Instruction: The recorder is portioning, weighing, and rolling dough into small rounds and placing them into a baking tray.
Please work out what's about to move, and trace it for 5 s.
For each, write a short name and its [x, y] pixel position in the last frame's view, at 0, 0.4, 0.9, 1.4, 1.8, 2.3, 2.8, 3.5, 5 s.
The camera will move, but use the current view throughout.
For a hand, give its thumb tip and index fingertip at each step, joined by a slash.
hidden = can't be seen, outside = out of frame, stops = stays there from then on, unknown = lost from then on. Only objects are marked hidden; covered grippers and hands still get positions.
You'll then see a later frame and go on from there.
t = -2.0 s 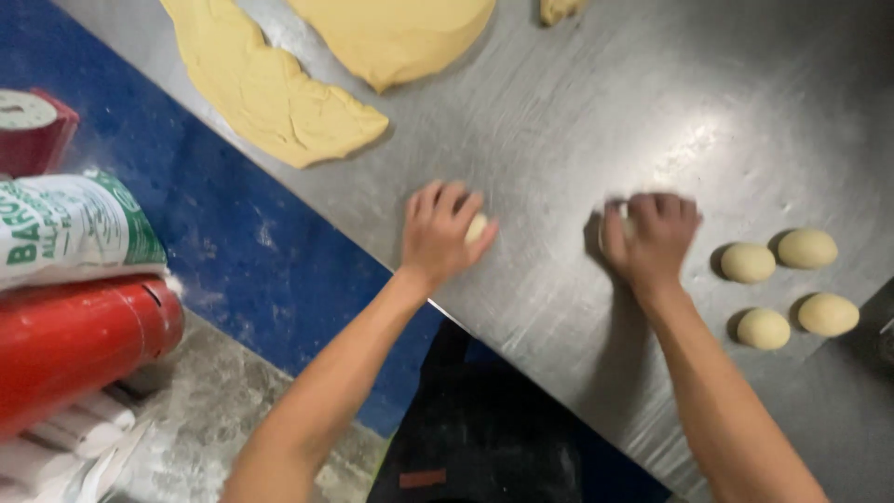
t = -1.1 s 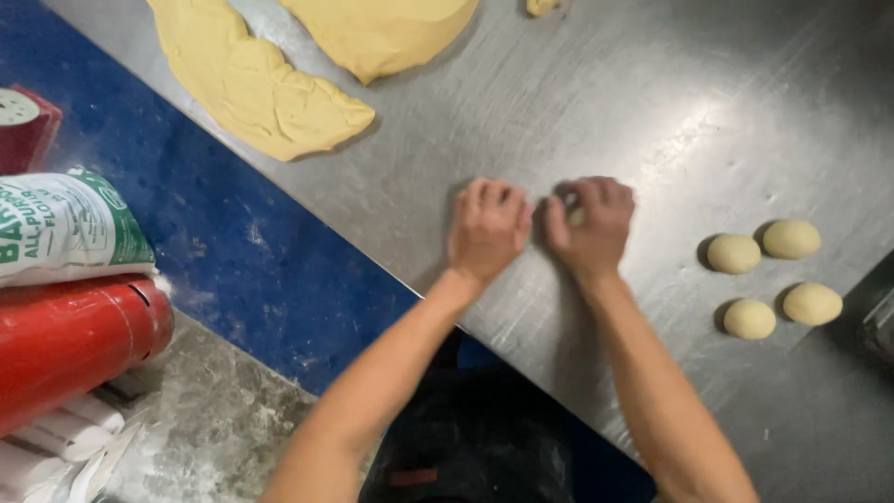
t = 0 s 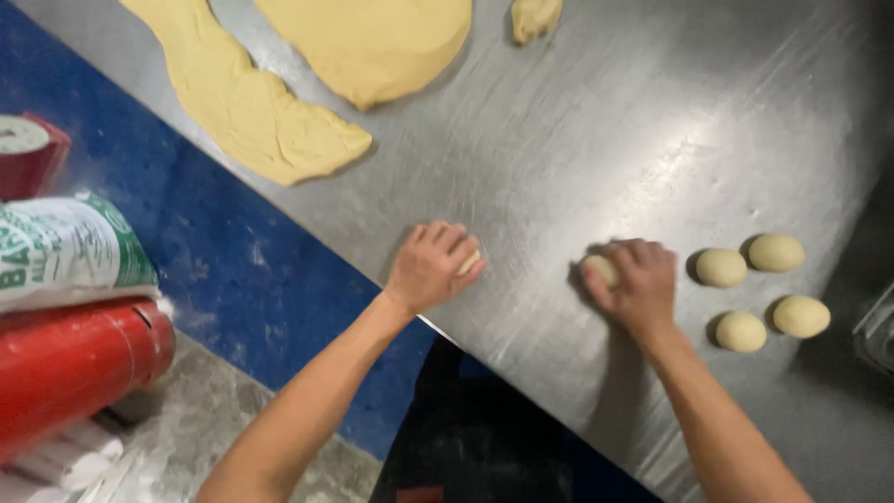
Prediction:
round dough ball: [467, 260] [469, 245] [471, 227] outside outside outside stops
round dough ball: [602, 271] [597, 265] [581, 257] outside outside outside stops
round dough ball: [721, 267] [721, 267] [721, 267] [721, 267] [721, 267] [776, 250] outside outside outside
round dough ball: [775, 253] [775, 253] [775, 253] [775, 253] [775, 253] [816, 246] outside outside outside
round dough ball: [740, 331] [740, 331] [740, 331] [740, 331] [740, 331] [740, 331] [750, 327] [764, 321] outside
round dough ball: [800, 316] [800, 316] [800, 316] [800, 316] [800, 316] [800, 316] [800, 316] [800, 316] outside
left hand: [486, 256]/[481, 240] [481, 245]/[481, 232] [492, 255]/[496, 227] outside outside [835, 274]/[846, 245] outside outside [685, 184]/[682, 135]
right hand: [584, 257]/[593, 244] [576, 255]/[585, 245] [584, 264]/[596, 246] outside outside [859, 268]/[877, 240] outside [757, 337]/[801, 312] outside

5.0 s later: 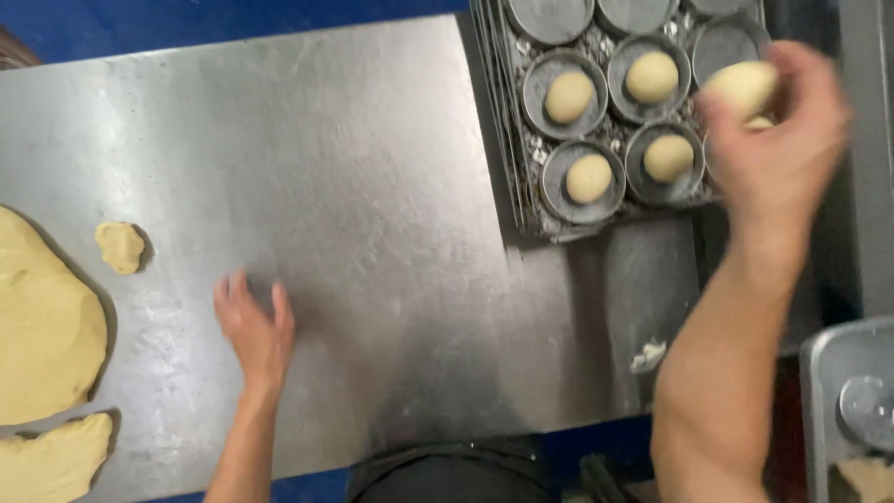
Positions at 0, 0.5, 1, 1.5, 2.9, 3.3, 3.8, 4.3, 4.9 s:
round dough ball: [740, 89] [704, 68] hidden hidden hidden hidden hidden hidden hidden
long strip of dough: [42, 464] [42, 464] [42, 464] [42, 464] outside outside outside outside outside
left hand: [281, 287]/[243, 268] [280, 369]/[247, 348] outside outside outside outside outside outside outside
right hand: [696, 109]/[755, 57] [640, 122]/[669, 103] [62, 478]/[81, 438] outside outside outside outside outside outside

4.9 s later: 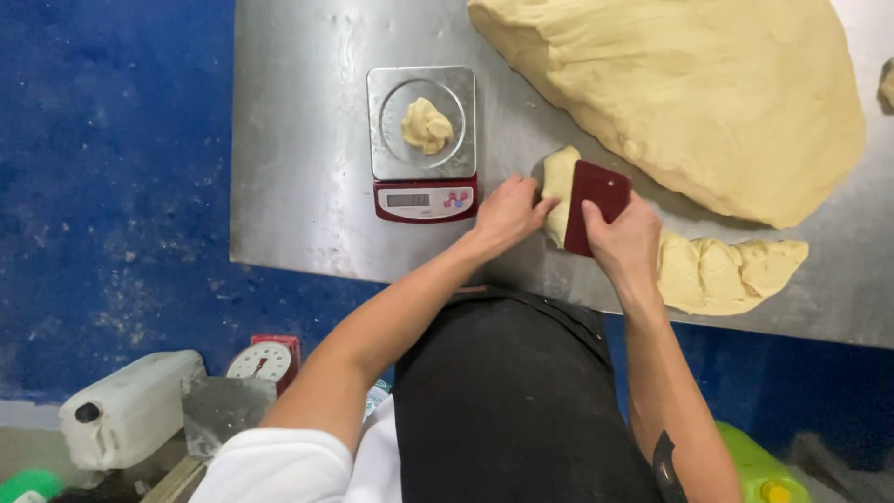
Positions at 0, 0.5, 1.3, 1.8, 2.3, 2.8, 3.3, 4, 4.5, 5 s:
dark red dough scraper: [596, 207] [535, 214] [544, 211] [555, 218] [611, 219] [563, 216] [585, 235] [541, 129] [546, 176] [607, 215]
long strip of dough: [676, 268] [665, 260] [665, 260] [665, 260] [675, 266] [676, 263] [676, 263] [674, 266] [696, 270] [682, 263]
small dough portion: [426, 126] [426, 126] [432, 115] [419, 66] [430, 89] [430, 89] [430, 89] [430, 89] hidden hidden
small dough portion: hidden hidden hidden hidden hidden hidden hidden [522, 216] [469, 176] [431, 131]
left hand: [550, 195]/[533, 191] [509, 220]/[512, 214] [454, 128]/[425, 71] [434, 38]/[421, 50] [553, 203]/[534, 198] [514, 182]/[500, 156] [623, 52]/[617, 33] [521, 221]/[511, 192] [473, 180]/[459, 157] [550, 215]/[539, 203]
right hand: [586, 199]/[598, 185] [530, 208]/[540, 195] [539, 204]/[552, 186] [547, 212]/[560, 193] [600, 216]/[613, 201] [556, 214]/[567, 195] [576, 231]/[586, 211] [541, 127]/[547, 129] [541, 180]/[547, 181] [598, 211]/[606, 210]

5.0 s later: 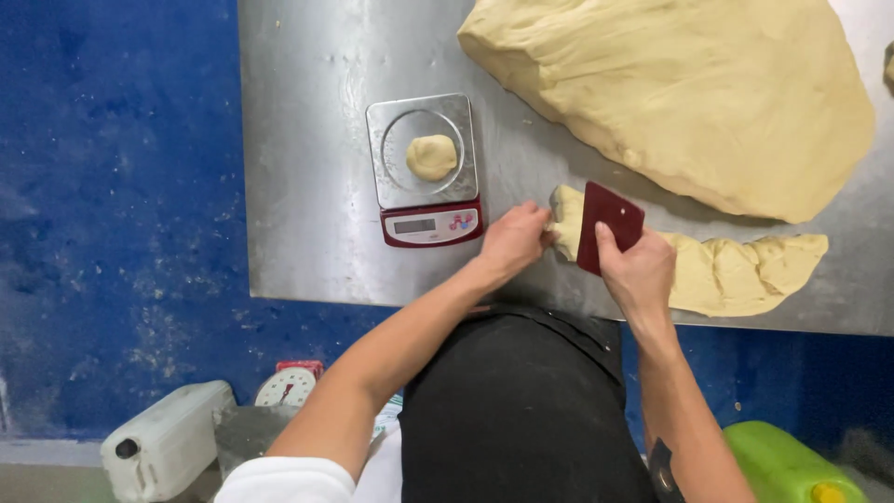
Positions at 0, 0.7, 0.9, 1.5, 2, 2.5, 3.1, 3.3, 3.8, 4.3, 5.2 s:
dark red dough scraper: [609, 228] [546, 227] [448, 181] [558, 267] [601, 297] [544, 256] [441, 191] [477, 208] [557, 249] [561, 261] [486, 217]
left hand: [554, 229]/[543, 218] [477, 201]/[459, 195] [420, 170]/[403, 168] [453, 220]/[452, 206] [555, 238]/[538, 234] [518, 251]/[522, 243] [431, 193]/[427, 192] [431, 198]/[427, 198] [540, 249]/[534, 236] [370, 160]/[372, 151] [430, 208]/[426, 208]
right hand: [600, 223]/[610, 222] [533, 224]/[547, 206] [461, 197]/[465, 173] [562, 256]/[564, 232] [600, 290]/[613, 272] [544, 252]/[559, 235] [461, 205]/[457, 183] [464, 196]/[455, 177] [564, 249]/[576, 233] [562, 252]/[575, 235] [495, 222]/[494, 212]

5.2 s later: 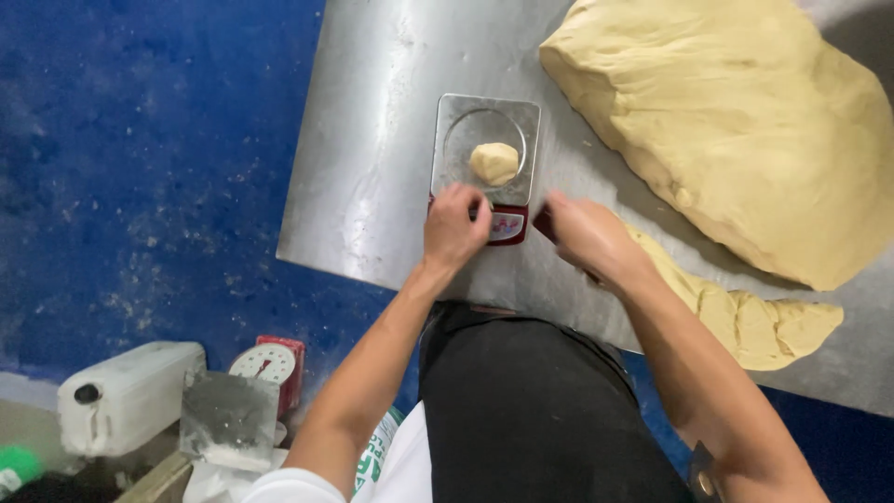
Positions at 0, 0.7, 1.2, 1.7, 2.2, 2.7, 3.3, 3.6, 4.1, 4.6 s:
dark red dough scraper: [545, 224] [606, 281] [611, 287] [628, 318] [644, 265] [620, 227] [603, 247] [592, 238] [668, 290] [602, 242]
small dough portion: [493, 162] [493, 162] [507, 165] outside outside stops
small dough portion: hidden hidden hidden hidden [597, 254] [482, 166] [482, 166] [483, 169] [490, 164] [490, 164]
left hand: [487, 205]/[483, 204] [545, 211]/[542, 204] [523, 185]/[503, 133] [809, 289]/[843, 215] [583, 261]/[585, 250] [493, 192]/[463, 141] [582, 258]/[571, 261] [501, 176]/[494, 151] [624, 266]/[602, 261] [537, 196]/[528, 178]
right hand: [553, 230]/[553, 221] [610, 274]/[628, 262] [618, 284]/[634, 271] [639, 308]/[658, 288] [636, 260]/[644, 249] [620, 218]/[628, 214] [605, 248]/[615, 238] [594, 223]/[602, 219] [666, 274]/[678, 270] [599, 225]/[605, 218]

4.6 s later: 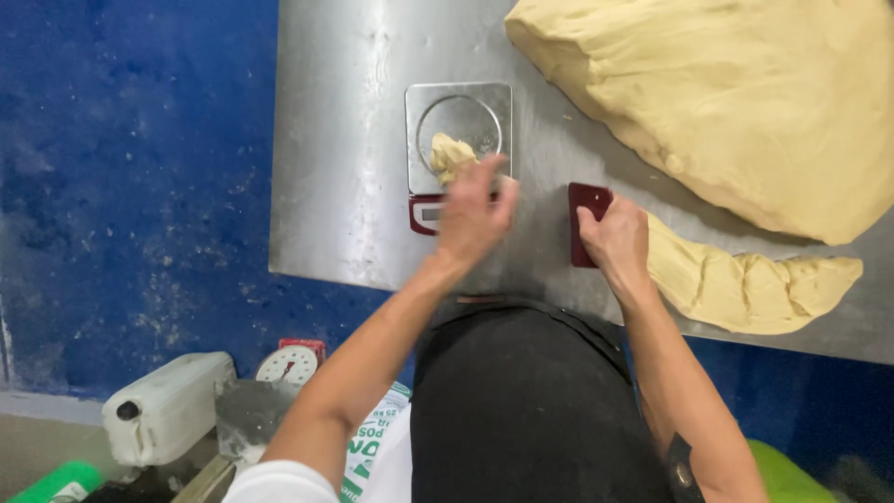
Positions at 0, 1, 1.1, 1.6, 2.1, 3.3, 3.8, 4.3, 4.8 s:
dark red dough scraper: [588, 222] [603, 231] [604, 229] [594, 223] [637, 240] [598, 237] [600, 239] [604, 268] [621, 187]
small dough portion: [451, 156] [451, 156] [451, 156] [451, 156] [451, 156] [456, 158] [471, 146] outside hidden
left hand: [512, 184]/[502, 165] [528, 188]/[523, 181] [505, 175]/[505, 173] [563, 226]/[563, 221] [559, 227]/[554, 206] [441, 159]/[430, 135] [476, 155]/[459, 112] outside [599, 231]/[605, 223]
right hand: [582, 205]/[590, 196] [596, 211]/[602, 205] [595, 212]/[604, 207] [591, 212]/[606, 211] [627, 225]/[635, 216] [592, 222]/[603, 215] [599, 222]/[609, 212] [612, 237]/[623, 229] [631, 197]/[637, 200]

